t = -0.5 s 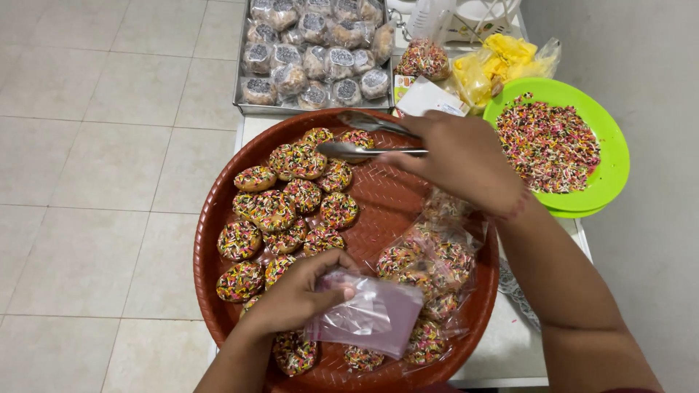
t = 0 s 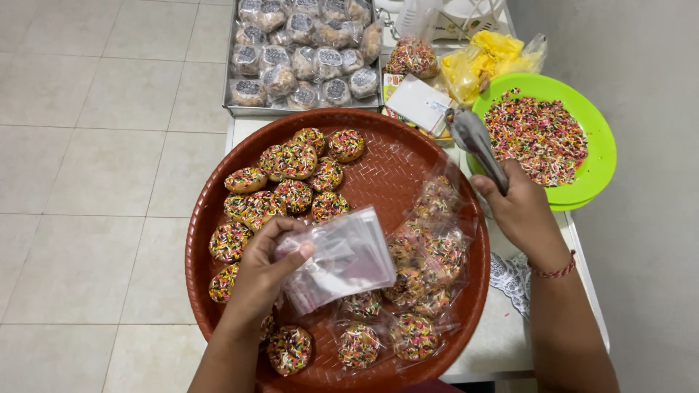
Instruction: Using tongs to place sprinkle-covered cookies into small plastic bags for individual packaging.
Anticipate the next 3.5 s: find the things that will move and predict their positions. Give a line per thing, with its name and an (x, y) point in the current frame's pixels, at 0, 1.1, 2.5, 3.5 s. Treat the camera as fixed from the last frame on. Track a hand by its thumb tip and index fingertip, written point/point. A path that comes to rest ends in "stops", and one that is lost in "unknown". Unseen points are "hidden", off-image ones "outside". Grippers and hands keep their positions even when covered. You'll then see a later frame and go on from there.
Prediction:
metal tongs: (478, 147) (371, 91) (415, 102) (378, 135)
bagged sprinkle cookie: (439, 193) (391, 142) (388, 143) hidden
bagged sprinkle cookie: (430, 212) (430, 212) (426, 158) hidden
bagged sprinkle cookie: (408, 241) (408, 241) (408, 241) (404, 169)
right hand: (476, 177)/(493, 188) (385, 122)/(403, 121) (452, 144)/(448, 129) (419, 163)/(405, 144)

